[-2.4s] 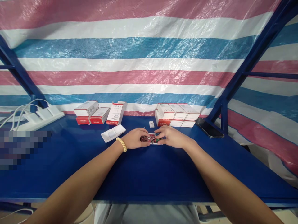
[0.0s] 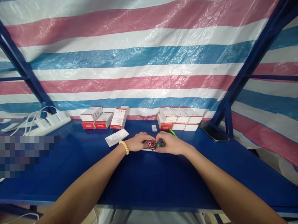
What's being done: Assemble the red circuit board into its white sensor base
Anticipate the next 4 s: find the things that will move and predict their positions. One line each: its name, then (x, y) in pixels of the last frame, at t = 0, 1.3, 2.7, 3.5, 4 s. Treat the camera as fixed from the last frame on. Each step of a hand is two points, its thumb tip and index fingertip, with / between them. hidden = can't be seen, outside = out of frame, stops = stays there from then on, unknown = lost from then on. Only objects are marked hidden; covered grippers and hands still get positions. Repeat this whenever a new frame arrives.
green and black screwdriver: (174, 133) (174, 133) (179, 139) (179, 144) (166, 132)
left hand: (148, 145)/(155, 141) (153, 142)/(151, 134) (140, 139)/(147, 140) (141, 133)/(147, 128) (146, 134)/(150, 132)
right hand: (157, 151)/(157, 143) (160, 150)/(159, 142) (170, 136)/(171, 130) (168, 133)/(168, 131) (171, 121)/(175, 120)

